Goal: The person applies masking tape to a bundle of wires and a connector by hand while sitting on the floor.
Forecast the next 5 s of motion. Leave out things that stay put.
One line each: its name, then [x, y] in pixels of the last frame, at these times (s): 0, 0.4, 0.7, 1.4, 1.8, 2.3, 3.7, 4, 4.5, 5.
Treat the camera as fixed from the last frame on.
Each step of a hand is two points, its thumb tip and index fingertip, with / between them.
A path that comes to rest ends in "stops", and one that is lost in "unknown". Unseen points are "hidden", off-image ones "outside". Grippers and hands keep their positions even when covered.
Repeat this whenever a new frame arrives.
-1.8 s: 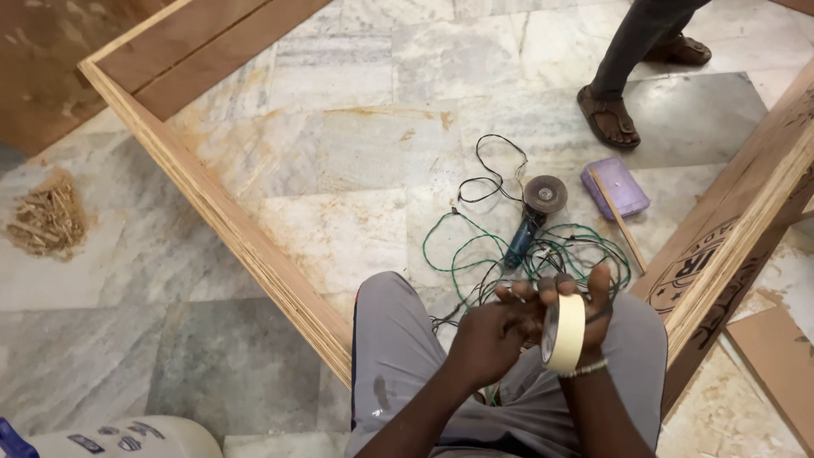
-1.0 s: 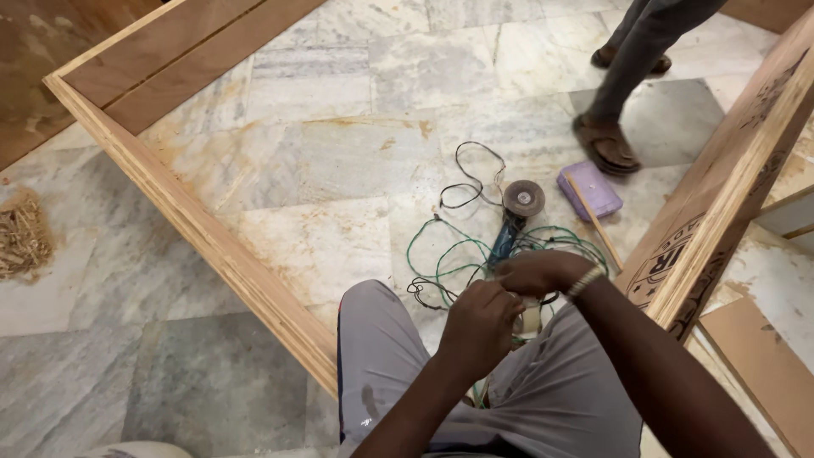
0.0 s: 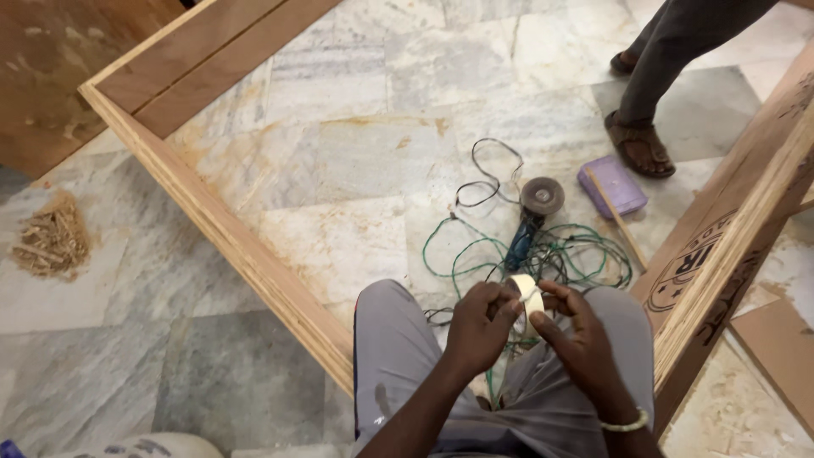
masking tape roll: [525, 303] [524, 319] [528, 319] [530, 312] [553, 258] [555, 261] [552, 276] [630, 235] [573, 256] [572, 276]
black electrical wire: [524, 296] [519, 294] [517, 303] [493, 283] [503, 270] [496, 275] [444, 213] [438, 187] [534, 279] [457, 214]
left hand: [518, 303]/[513, 305] [520, 301]/[511, 301] [513, 301]/[505, 306] [475, 271]/[466, 270] [483, 288]/[488, 274] [495, 283]/[488, 270] [363, 177]/[357, 176] [266, 141]/[256, 144] [538, 287]/[532, 269] [377, 176]/[363, 180]
right hand: [537, 319]/[542, 286] [523, 325]/[530, 293] [521, 318]/[527, 300] [522, 309]/[524, 307] [504, 284]/[506, 256] [514, 279]/[517, 268] [538, 289]/[541, 287] [605, 244]/[610, 243] [541, 284]/[547, 277] [557, 285]/[570, 287]

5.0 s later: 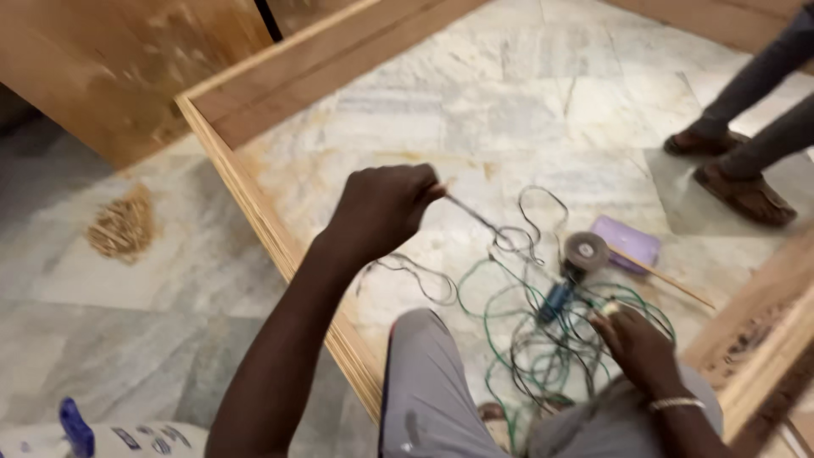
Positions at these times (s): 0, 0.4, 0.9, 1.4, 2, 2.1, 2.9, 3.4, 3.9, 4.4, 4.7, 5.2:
masking tape roll: [610, 312] [755, 292] [616, 247] [615, 280] [595, 326] [595, 332] [708, 377] [708, 417] [713, 421] stops
black electrical wire: [502, 234] [492, 191] [586, 250] [490, 203] [598, 304] [606, 309] [587, 356] [667, 381] [618, 358] [592, 375] [582, 376] [588, 380]
left hand: [438, 188]/[422, 190] [172, 73]/[173, 73] [570, 258]/[569, 251] [380, 134]/[370, 134] [550, 314]/[543, 245] [588, 342]/[594, 286] [579, 347]/[574, 339] [656, 365]/[649, 361] [611, 352]/[605, 342] [595, 384]/[594, 355] [583, 386]/[585, 362] [581, 385]/[583, 360]
right hand: [593, 319]/[606, 324] [694, 294]/[706, 300] [605, 267]/[618, 272] [609, 299]/[622, 312] [598, 337]/[582, 305] [607, 339]/[585, 309] [695, 391]/[716, 360] [688, 431]/[698, 420] [631, 385]/[631, 369] [606, 384]/[607, 371] [596, 386]/[595, 374] [604, 385]/[602, 373]

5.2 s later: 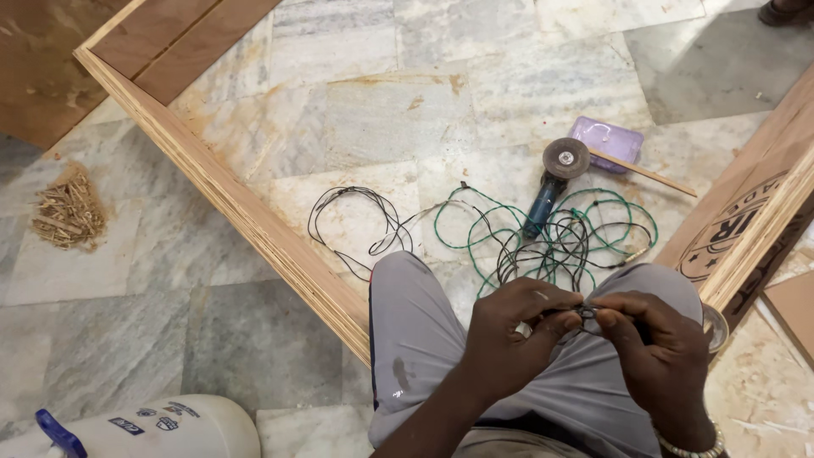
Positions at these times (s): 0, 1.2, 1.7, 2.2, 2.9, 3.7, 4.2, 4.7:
black electrical wire: [586, 313] [560, 301] [570, 292] [572, 302] [555, 287] [572, 274] [562, 298] [568, 290]
left hand: [579, 321]/[579, 296] [555, 303]/[557, 291] [553, 306]/[556, 286] [564, 312]/[562, 297] [549, 291]/[558, 297] [539, 284]/[536, 261] [542, 277]/[541, 273] [553, 302]/[550, 278]
right hand: [604, 314]/[601, 302] [584, 297]/[580, 289] [608, 286]/[592, 291] [601, 293]/[585, 301] [576, 309]/[573, 292] [585, 293]/[590, 279] [594, 300]/[581, 300] [600, 276]/[583, 278]

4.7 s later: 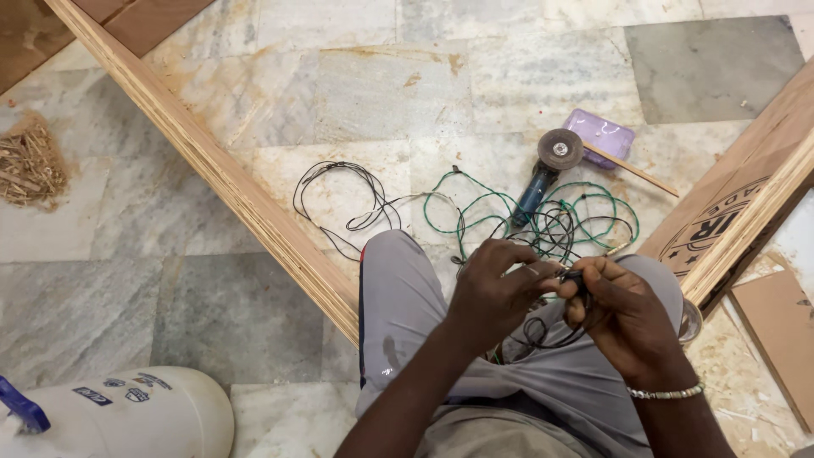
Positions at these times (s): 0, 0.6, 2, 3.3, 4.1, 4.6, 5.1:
black electrical wire: [566, 280] [541, 269] [530, 255] [537, 249] [543, 255] [539, 225] [547, 251]
left hand: [553, 291]/[552, 267] [522, 240]/[521, 248] [515, 241]/[505, 245] [520, 247]/[512, 244] [498, 227]/[491, 227] [477, 209]/[474, 218] [525, 222]/[517, 223]
right hand: [597, 268]/[579, 269] [564, 285]/[564, 280] [558, 257]/[553, 270] [552, 262]/[564, 221] [658, 226]/[706, 175] [627, 225]/[621, 221] [569, 258]/[582, 226]

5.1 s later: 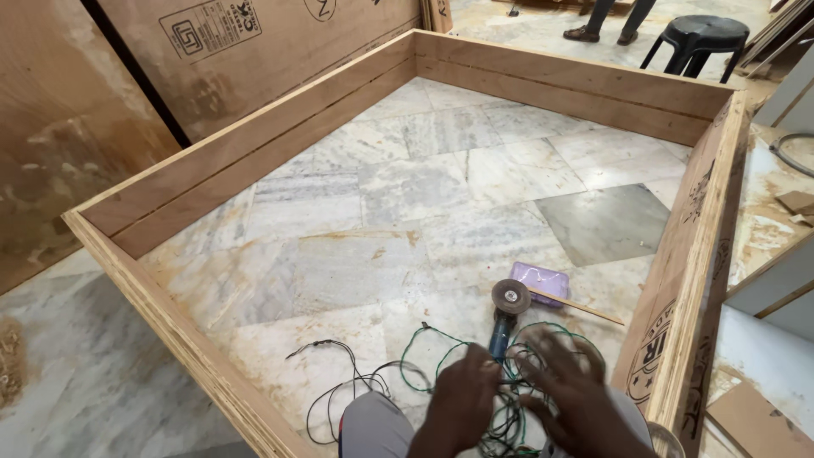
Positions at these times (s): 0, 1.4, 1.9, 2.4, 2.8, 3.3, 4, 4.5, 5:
black electrical wire: [509, 388] [498, 373] [557, 359] [533, 341] [533, 327] [532, 328] [505, 361] [516, 385] [450, 326]
left hand: [484, 362]/[479, 364] [471, 359]/[465, 362] [441, 365]/[439, 367] [443, 330]/[443, 329] [478, 337]/[473, 335] [433, 328]/[430, 331] [476, 343]/[471, 342] [408, 351]/[410, 354] [408, 341]/[407, 345]
right hand: [532, 393]/[533, 361] [540, 385]/[529, 370] [616, 351]/[648, 301] [611, 348]/[609, 336] [594, 344]/[599, 318] [623, 342]/[624, 330] [520, 370]/[520, 358] [622, 360]/[635, 366] [420, 160]/[428, 143]

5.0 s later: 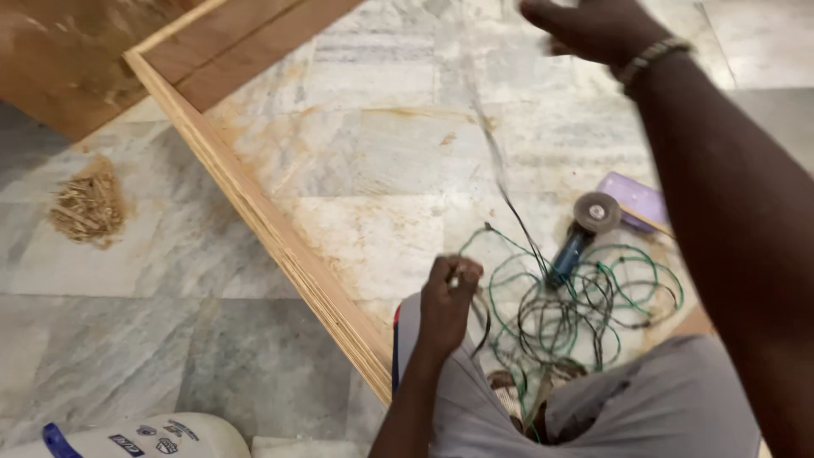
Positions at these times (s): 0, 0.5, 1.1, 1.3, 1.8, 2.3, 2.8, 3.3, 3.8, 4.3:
black electrical wire: [528, 261] [507, 244] [549, 262] [576, 253] [557, 275] [568, 307] [540, 303] [503, 257] [483, 198] [581, 260]
left hand: [473, 271]/[471, 273] [518, 245]/[510, 242] [535, 286]/[530, 245] [515, 268]/[514, 264] [515, 254]/[514, 262] [543, 303]/[521, 299] [483, 294]/[463, 296] [390, 255]/[377, 255] [386, 190]/[380, 190] [545, 255]/[549, 252]
right hand: [517, 16]/outside [504, 303]/[527, 258] [610, 262]/[585, 279] [680, 247]/[682, 250] [646, 291]/[643, 264] [609, 320]/[608, 315] [621, 335]/[618, 317] [689, 310]/[684, 309] [645, 276]/[639, 280] [616, 285]/[612, 268]

